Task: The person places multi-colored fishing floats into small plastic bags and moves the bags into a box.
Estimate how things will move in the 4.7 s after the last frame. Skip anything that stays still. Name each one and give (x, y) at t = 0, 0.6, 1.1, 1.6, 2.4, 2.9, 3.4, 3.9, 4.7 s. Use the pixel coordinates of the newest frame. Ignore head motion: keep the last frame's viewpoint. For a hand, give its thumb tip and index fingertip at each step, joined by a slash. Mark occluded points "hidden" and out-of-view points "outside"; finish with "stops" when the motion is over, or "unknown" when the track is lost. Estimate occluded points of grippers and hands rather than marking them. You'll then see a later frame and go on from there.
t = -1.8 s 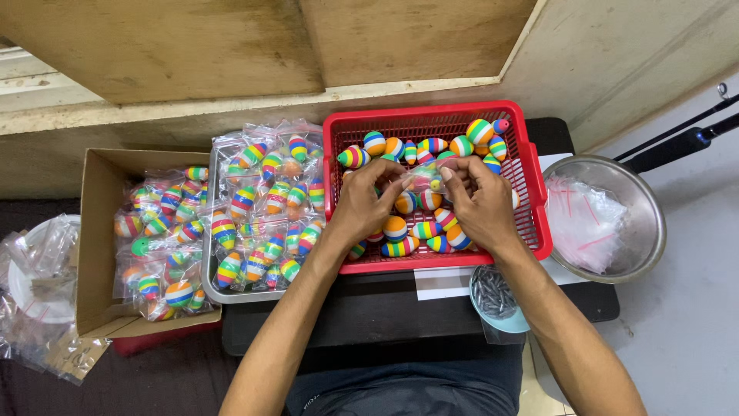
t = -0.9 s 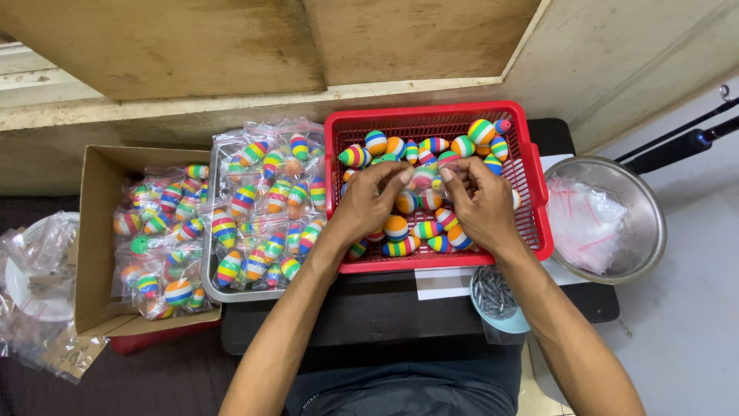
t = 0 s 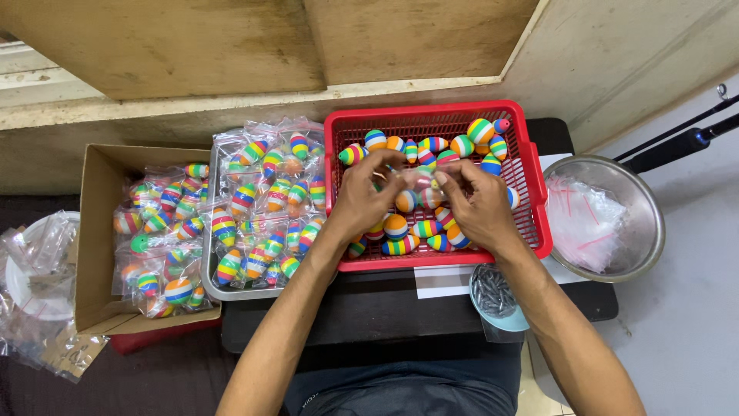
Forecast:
small clear zip bag: (418, 181) (419, 200) (424, 198) (424, 185) (415, 199) (408, 186) (405, 184) (404, 190) (414, 199)
striped float with yellow tip: hidden hidden hidden hidden hidden (439, 184) (437, 178) (430, 171) (412, 202)
left hand: (408, 176)/(407, 158) (416, 194)/(416, 193) (420, 190)/(424, 203) (414, 182)/(422, 192) (418, 183)/(431, 189) (417, 175)/(414, 197) (408, 167)/(408, 199) (413, 172)/(407, 202) (423, 188)/(424, 198)
right hand: (439, 172)/(434, 172) (430, 182)/(428, 184) (431, 178)/(445, 203) (465, 172)/(439, 175) (424, 195)/(409, 192) (457, 161)/(448, 162) (437, 184)/(429, 166) (441, 170)/(449, 153) (416, 194)/(411, 195)

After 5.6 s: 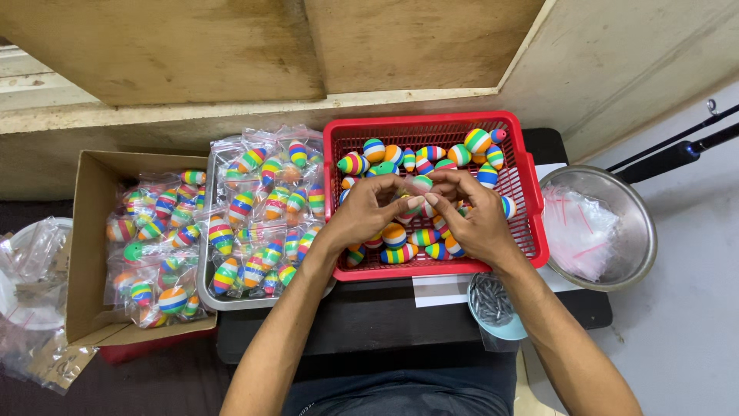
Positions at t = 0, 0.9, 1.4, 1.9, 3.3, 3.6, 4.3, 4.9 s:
small clear zip bag: (415, 201) (414, 202) (416, 208) (418, 211) (413, 184) (369, 178) (143, 193) (142, 199)
striped float with yellow tip: (408, 208) (409, 209) (414, 212) (419, 214) (402, 190) (363, 187) (143, 200) hidden
left hand: (423, 198)/(426, 192) (410, 185)/(414, 183) (415, 192)/(423, 192) (418, 196)/(428, 195) (415, 194)/(413, 177) (379, 197)/(372, 167) (163, 201)/(127, 190) (153, 191)/(132, 196)
right hand: (430, 196)/(429, 177) (430, 193)/(429, 196) (424, 194)/(425, 194) (424, 198)/(422, 197) (445, 179)/(441, 183) (442, 179)/(438, 177) (430, 183)/(429, 177) (429, 183)/(429, 180)

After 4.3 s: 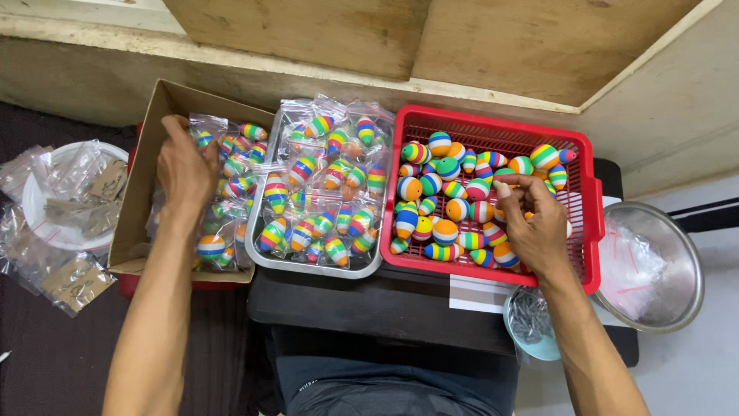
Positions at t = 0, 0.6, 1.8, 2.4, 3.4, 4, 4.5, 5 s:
small clear zip bag: hidden hidden hidden hidden (596, 223) (503, 194) (504, 178) (501, 186)
left hand: (220, 147)/(189, 127) (211, 135)/(191, 135) (470, 187)/(464, 177) (469, 195)/(454, 198) (486, 198)/(482, 195) (503, 187)/(498, 189) (501, 178)/(507, 176) (495, 178)/(495, 181)
right hand: (502, 186)/(501, 179) (499, 186)/(498, 183) (525, 186)/(521, 189) (612, 266)/(622, 242) (603, 218)/(588, 207) (506, 184)/(495, 177) (521, 167)/(515, 154) (516, 174)/(511, 172)

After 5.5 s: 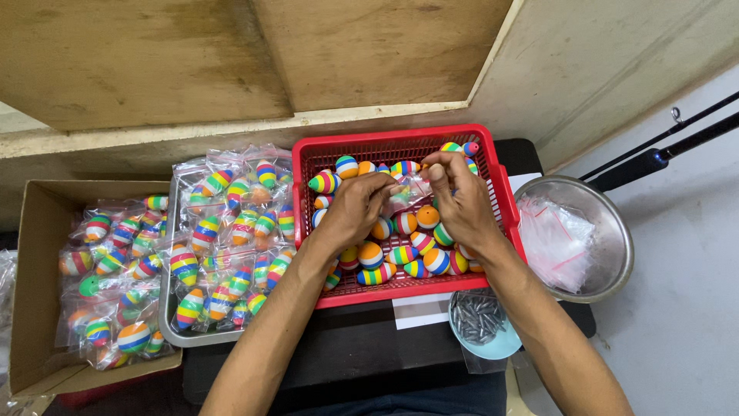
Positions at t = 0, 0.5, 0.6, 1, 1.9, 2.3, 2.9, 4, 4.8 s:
small clear zip bag: (409, 192) (400, 195) (395, 198) (391, 198) (370, 168) (370, 170) (385, 183) (388, 187) (395, 191)
striped float with pink tip: hidden hidden hidden hidden hidden hidden (418, 162) (391, 182) (392, 199)
left hand: (394, 185)/(398, 196) (404, 194)/(405, 171) (408, 210)/(409, 172) (405, 207)/(407, 178) (381, 172)/(370, 143) (383, 173)/(372, 142) (396, 191)/(393, 161) (401, 192)/(397, 157) (389, 178)/(401, 165)
right hand: (435, 163)/(426, 164) (410, 187)/(403, 189) (410, 189)/(400, 192) (406, 197)/(396, 194) (399, 212)/(392, 204) (374, 214)/(387, 209) (423, 165)/(417, 151) (406, 176)/(401, 169) (404, 185)/(404, 183)

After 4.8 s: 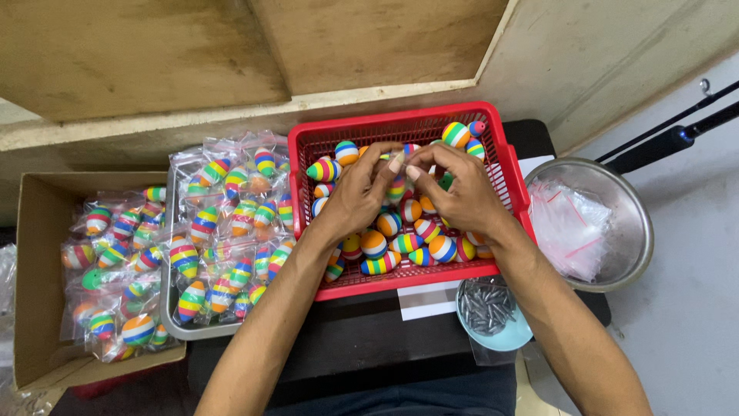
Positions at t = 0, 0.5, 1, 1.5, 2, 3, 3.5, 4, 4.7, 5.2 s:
small clear zip bag: (398, 177) (402, 175) (403, 175) (404, 180) (408, 187) (398, 178) (398, 177) (407, 159) (393, 148) (361, 147)
striped float with pink tip: (396, 185) (402, 183) (403, 183) (404, 187) (408, 193) (395, 185) (395, 185) (404, 169) (385, 158) (352, 160)
left hand: (393, 163)/(405, 148) (390, 156)/(397, 157) (390, 156)/(395, 160) (395, 160)/(399, 164) (398, 163)/(405, 172) (388, 153)/(391, 162) (388, 152)/(389, 161) (416, 179)/(409, 156) (396, 166)/(387, 146) (370, 169)/(360, 143)
right hand: (408, 169)/(408, 167) (416, 157)/(416, 157) (418, 154)/(420, 160) (410, 162)/(412, 159) (409, 166)/(410, 167) (413, 166)/(413, 165) (415, 166)/(421, 170) (424, 152)/(421, 160) (399, 188)/(406, 166) (386, 207)/(386, 169)

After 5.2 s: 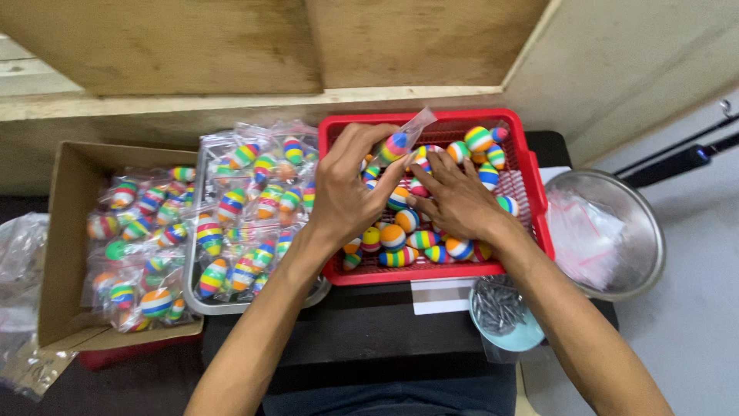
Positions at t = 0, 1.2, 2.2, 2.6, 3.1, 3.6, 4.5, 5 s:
small clear zip bag: (404, 135) (132, 196) (122, 199) stops
striped float with pink tip: (393, 148) hidden (120, 205) stops
left hand: (407, 159)/(400, 133) (152, 213)/(130, 187) (384, 173)/(385, 156) (418, 193)/(424, 177) (412, 193)/(420, 183) (406, 190)/(410, 188) (411, 191)/(412, 190) (414, 189)/(409, 190)
right hand: (408, 201)/(409, 165) (414, 200)/(413, 166) (427, 178)/(427, 170) (434, 178)/(429, 177) (445, 176)/(437, 168) (591, 217)/(585, 204) (589, 244)/(582, 222) (598, 243)/(604, 240)

